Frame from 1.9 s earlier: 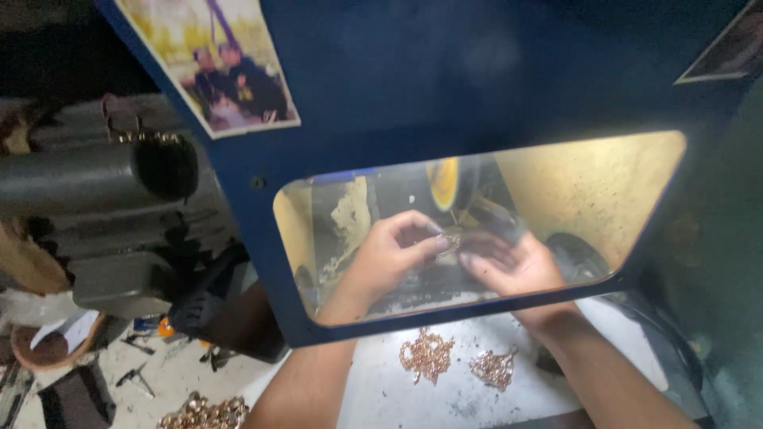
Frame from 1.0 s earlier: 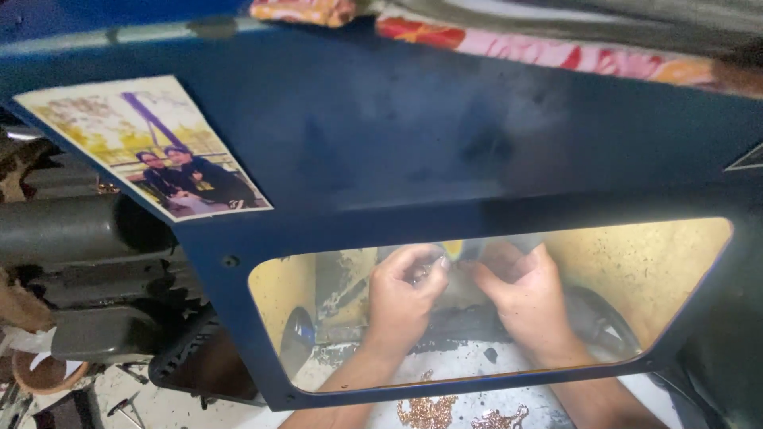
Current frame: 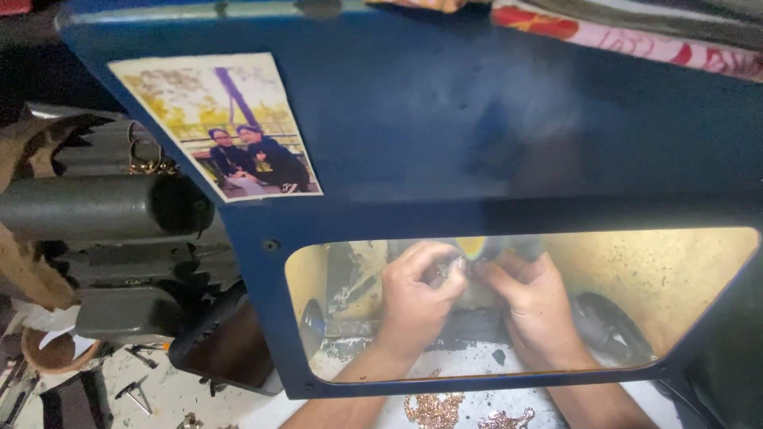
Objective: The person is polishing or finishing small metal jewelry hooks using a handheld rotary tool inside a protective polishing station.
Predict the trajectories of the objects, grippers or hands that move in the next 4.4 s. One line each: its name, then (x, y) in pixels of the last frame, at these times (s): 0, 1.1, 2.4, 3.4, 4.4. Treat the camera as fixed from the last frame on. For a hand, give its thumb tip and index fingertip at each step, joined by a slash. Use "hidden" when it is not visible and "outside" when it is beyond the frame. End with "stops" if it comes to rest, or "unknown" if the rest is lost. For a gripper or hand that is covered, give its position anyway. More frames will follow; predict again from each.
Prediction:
metal chain bracelet: (451, 267) (451, 267) (460, 264) (461, 285) (464, 272)
dark tapered mandrel: (513, 248) (514, 255) (510, 248) (486, 284) (501, 265)
left hand: (458, 262)/(464, 261) (459, 269)/(460, 265) (455, 260)/(462, 255) (452, 267)/(463, 267) (452, 254)/(461, 243)
right hand: (475, 267)/(494, 246) (484, 274)/(502, 250) (469, 266)/(489, 248) (471, 303)/(453, 288) (478, 262)/(474, 262)

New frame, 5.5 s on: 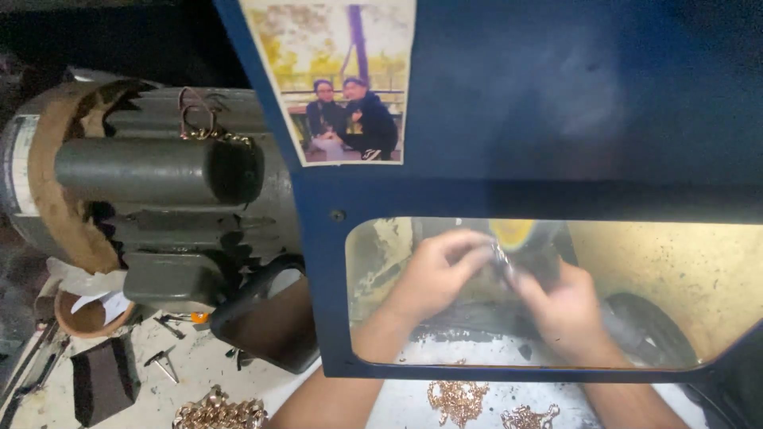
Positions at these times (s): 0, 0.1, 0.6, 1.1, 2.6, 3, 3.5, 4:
metal chain bracelet: (502, 262) (512, 279) (501, 261) (504, 296) (504, 271) (506, 276) (493, 276) (492, 268)
dark tapered mandrel: (533, 262) (545, 286) (541, 257) (536, 292) (530, 273) (529, 278) (533, 252) (532, 253)
left hand: (491, 251)/(500, 247) (501, 271)/(512, 269) (493, 245)/(502, 242) (496, 293)/(497, 285) (496, 266)/(484, 274) (495, 266)/(497, 261) (489, 241)/(493, 237) (486, 238)/(494, 249)
right hand: (512, 271)/(509, 273) (516, 295)/(512, 284) (512, 256)/(503, 258) (514, 309)/(503, 296) (510, 282)/(498, 266) (520, 290)/(508, 308) (513, 259)/(500, 274) (510, 248)/(497, 267)

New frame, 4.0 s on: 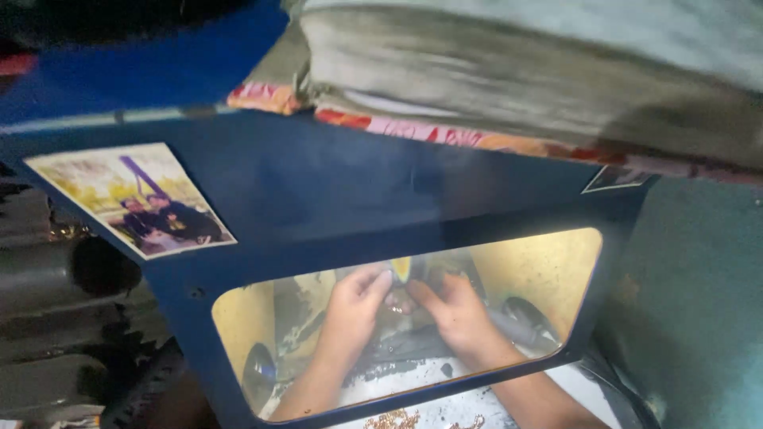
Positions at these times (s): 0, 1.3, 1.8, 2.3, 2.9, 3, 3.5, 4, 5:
metal chain bracelet: (398, 300) (398, 300) (397, 299) (397, 302) (406, 296) (412, 307) (406, 308) (408, 301) (401, 304)
dark tapered mandrel: (427, 280) (430, 279) (428, 277) (428, 283) (432, 297) (437, 306) (434, 308) (433, 301) (424, 296)
left hand: (390, 273)/(400, 282) (391, 275)/(399, 273) (389, 275)/(398, 279) (388, 277)/(398, 279) (394, 295)/(403, 299) (404, 314)/(407, 309) (392, 301)/(395, 302) (397, 293)/(396, 291) (379, 287)/(383, 295)
right hand: (408, 280)/(401, 299) (410, 284)/(397, 299) (409, 282)/(396, 298) (406, 283)/(402, 311) (415, 306)/(403, 318) (425, 317)/(425, 337) (421, 326)/(402, 326) (418, 311)/(402, 310) (415, 310)/(405, 298)

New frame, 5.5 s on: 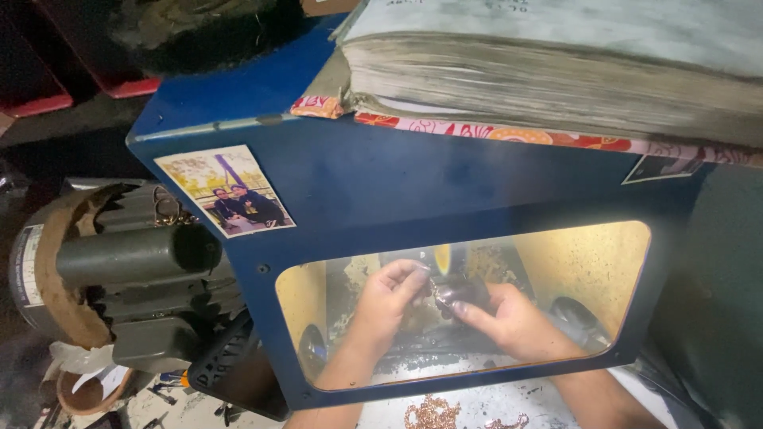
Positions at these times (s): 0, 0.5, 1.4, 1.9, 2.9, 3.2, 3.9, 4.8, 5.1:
dark tapered mandrel: (464, 296) (472, 291) (471, 288) (472, 296) (474, 278) (472, 290) (467, 291) stops
left hand: (428, 270)/(431, 277) (434, 286)/(445, 285) (430, 286)/(442, 287) (433, 284)/(435, 281) (436, 281)/(440, 279) (438, 289)/(440, 284) (429, 283)/(427, 287) (431, 287)/(426, 294) (435, 281)/(437, 283)
right hand: (454, 307)/(438, 298) (461, 297)/(448, 302) (459, 293)/(467, 323) (456, 308)/(440, 301) (449, 280)/(450, 291) (459, 298)/(456, 312) (454, 301)/(444, 290) (448, 306)/(476, 314) (450, 304)/(438, 289)

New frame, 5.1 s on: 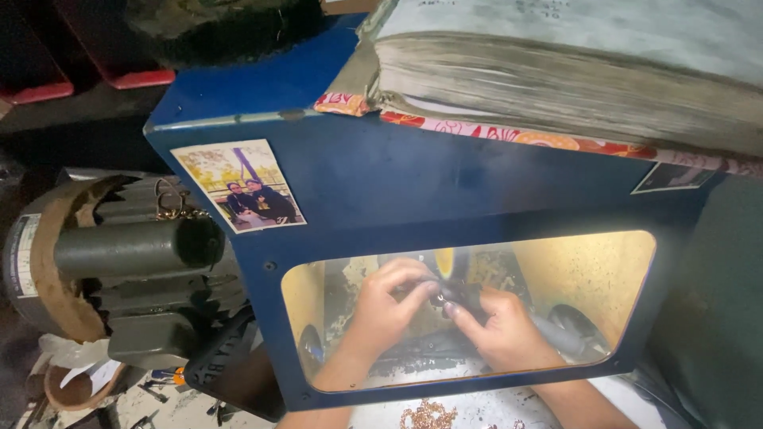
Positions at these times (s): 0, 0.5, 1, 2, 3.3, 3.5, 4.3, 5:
metal chain bracelet: (440, 300) (442, 280) (442, 281) (447, 296) (445, 302) (445, 302) (444, 282) (446, 286)
dark tapered mandrel: (465, 299) (473, 287) (472, 287) (466, 302) (463, 304) (463, 303) (472, 283) (475, 286)
left hand: (436, 284)/(438, 287) (433, 276)/(441, 275) (433, 274)/(442, 271) (438, 284)/(446, 293) (435, 291)/(432, 288) (436, 292)/(428, 288) (435, 274)/(439, 268) (440, 283)/(445, 281)
right hand: (449, 308)/(438, 292) (457, 287)/(464, 318) (457, 282)/(463, 314) (457, 308)/(459, 331) (456, 307)/(435, 320) (453, 312)/(440, 316) (454, 281)/(454, 296) (459, 285)/(464, 318)

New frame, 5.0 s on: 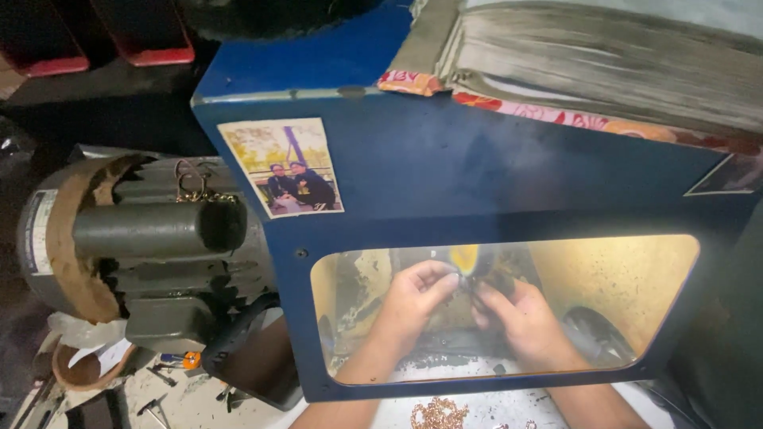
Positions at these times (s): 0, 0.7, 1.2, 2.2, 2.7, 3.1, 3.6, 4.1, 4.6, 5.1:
metal chain bracelet: (464, 282) hidden hidden hidden hidden hidden (472, 300) (465, 293) (466, 288) (462, 285)
dark tapered mandrel: (494, 284) (509, 276) (508, 273) (510, 269) (509, 269) (506, 273) (497, 297) (492, 298) (490, 294) (489, 280)
small dark polishing compound lump: (498, 368) (498, 368) hidden hidden (454, 273) (465, 310) (483, 366) stops
left hand: (458, 279)/(462, 277) (488, 356)/(484, 330) (500, 373)/(500, 370) (472, 335)/(485, 328) (471, 283)/(437, 284) (478, 342)/(455, 319) (461, 287)/(468, 276) (455, 281)/(458, 279) (457, 281)/(463, 279) (453, 274)/(467, 276)
right hand: (478, 281)/(481, 315) (496, 282)/(501, 298) (492, 281)/(487, 285) (495, 278)/(485, 270) (495, 280)/(485, 275) (492, 288)/(478, 282) (484, 307)/(466, 306) (477, 310)/(462, 301) (479, 302)/(459, 292) (475, 278)/(481, 300)

